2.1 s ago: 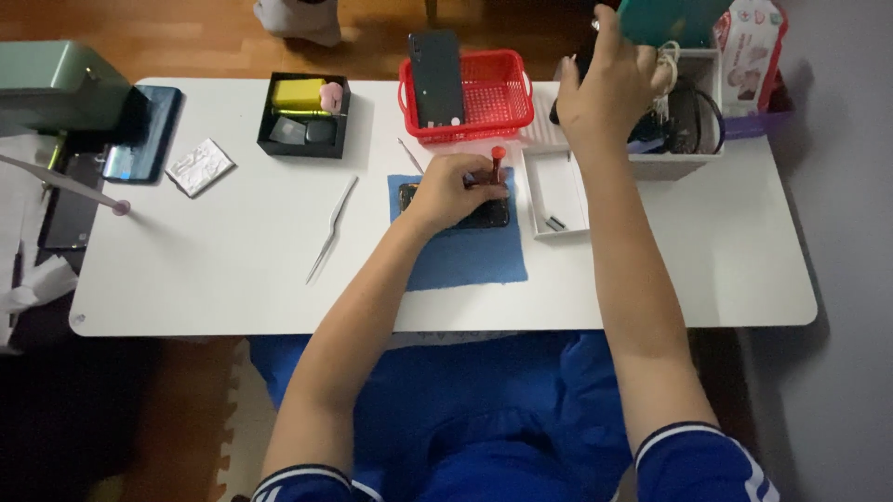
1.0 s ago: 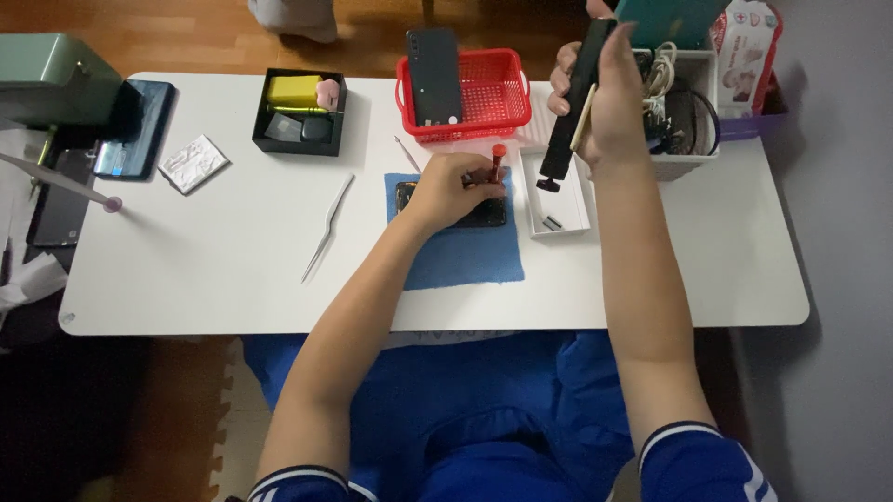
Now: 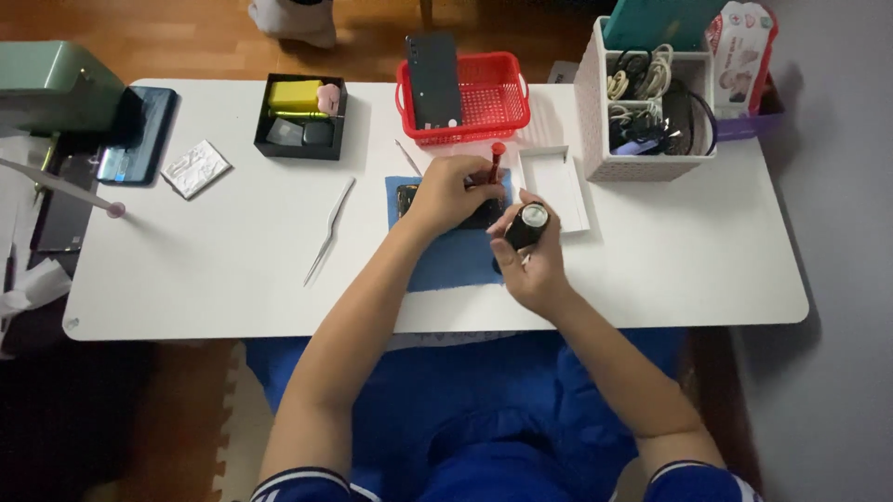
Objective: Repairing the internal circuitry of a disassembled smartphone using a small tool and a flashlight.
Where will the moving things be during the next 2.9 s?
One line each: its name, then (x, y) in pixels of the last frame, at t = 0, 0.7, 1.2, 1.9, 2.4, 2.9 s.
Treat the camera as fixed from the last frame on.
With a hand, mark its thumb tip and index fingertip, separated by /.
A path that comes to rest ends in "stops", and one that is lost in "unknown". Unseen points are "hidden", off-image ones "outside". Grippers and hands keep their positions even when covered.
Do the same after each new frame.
black flashlight: (520, 234) (545, 243) (548, 246) (547, 246) (621, 249) (654, 247)
right hand: (498, 241)/(528, 196) (541, 245)/(534, 219) (548, 242)/(537, 219) (549, 234)/(536, 216) (677, 245)/(638, 199) (689, 244)/(647, 192)

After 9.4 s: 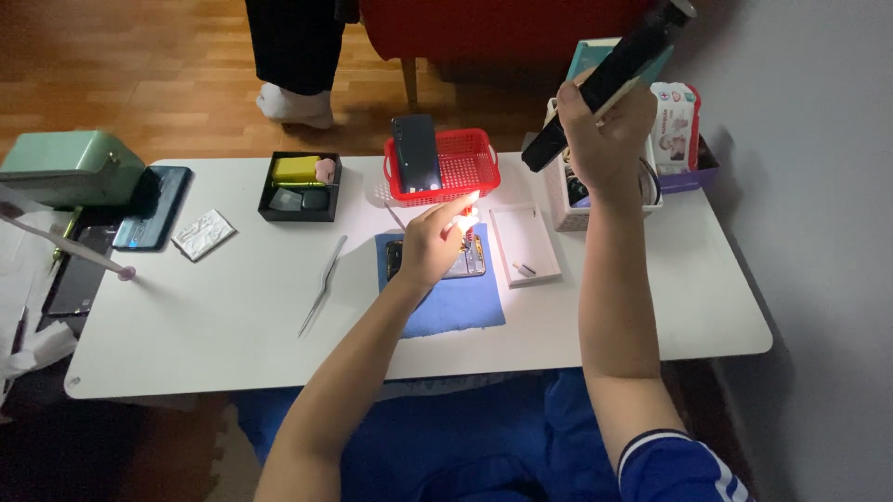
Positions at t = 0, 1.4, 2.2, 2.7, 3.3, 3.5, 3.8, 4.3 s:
black flashlight: (608, 81) (608, 86) (604, 86) (603, 85) (596, 86) (592, 76) (585, 69) (593, 67)
right hand: (564, 83)/(574, 118) (565, 85)/(570, 119) (562, 85)/(565, 109) (566, 84)/(568, 113) (561, 85)/(567, 108) (570, 80)/(575, 74) (572, 81)/(557, 73) (577, 71)/(584, 31)

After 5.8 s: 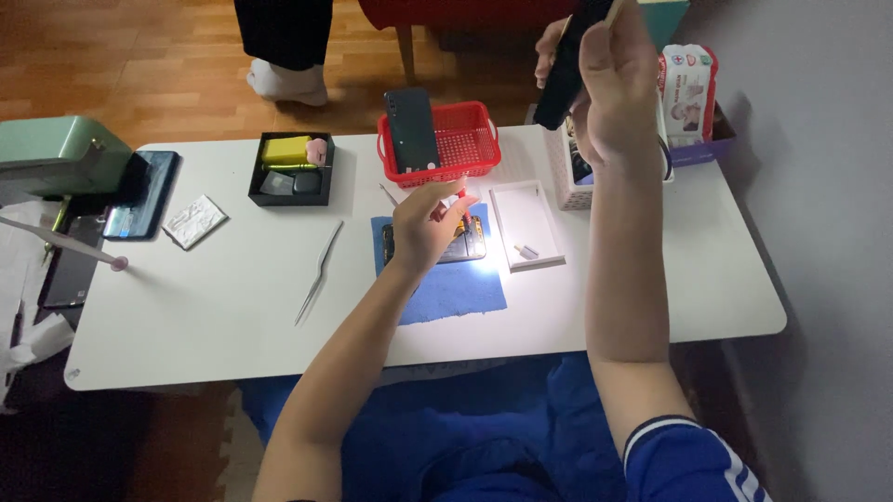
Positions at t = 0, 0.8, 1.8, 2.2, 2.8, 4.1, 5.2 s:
black flashlight: (578, 36) (601, 48) (583, 54) (584, 55) (578, 59) (584, 65) (576, 70)
left hand: (475, 201)/(460, 181) (476, 202)/(469, 181) (474, 203)/(477, 181) stops
right hand: (585, 32)/(573, 1) (637, 20)/(608, 11) (566, 63)/(596, 5) (573, 52)/(583, 10) (564, 54)/(586, 13) (582, 50)/(598, 10) (587, 28)/(597, 10)

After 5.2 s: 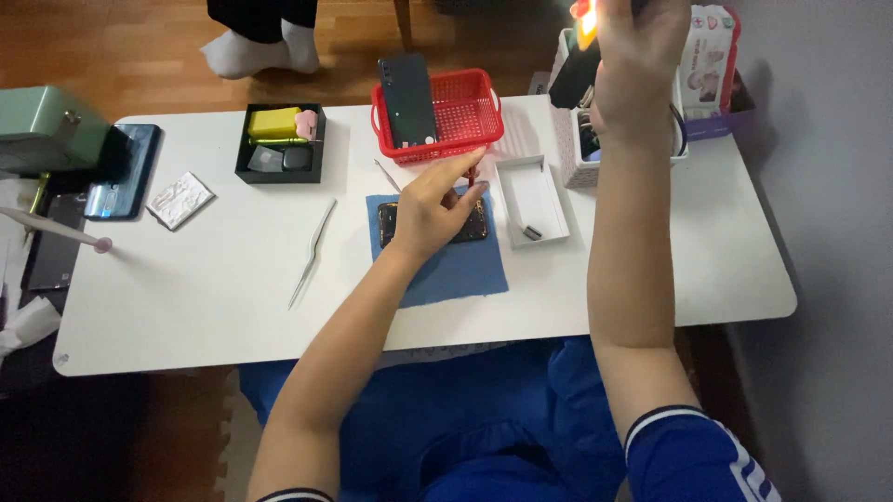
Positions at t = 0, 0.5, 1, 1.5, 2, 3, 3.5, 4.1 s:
black flashlight: (590, 31) (591, 34) (584, 36) (577, 50) (568, 60) (573, 57) stops
right hand: outside (569, 7)/outside (577, 21)/outside (569, 35)/outside (547, 46)/(571, 11) (566, 31)/(589, 4) (569, 29)/outside (581, 19)/outside

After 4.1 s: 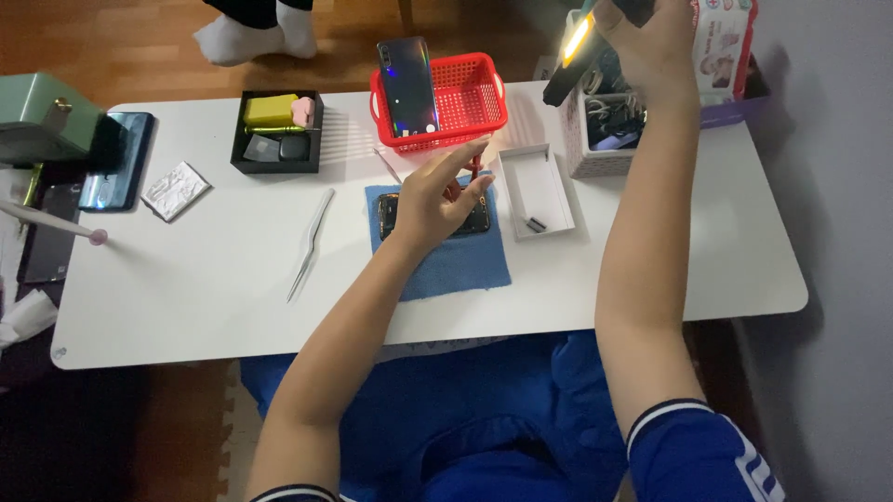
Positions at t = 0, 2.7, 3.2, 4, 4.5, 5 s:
black flashlight: (587, 39) hidden (603, 22) (582, 39) (573, 52) (574, 58)

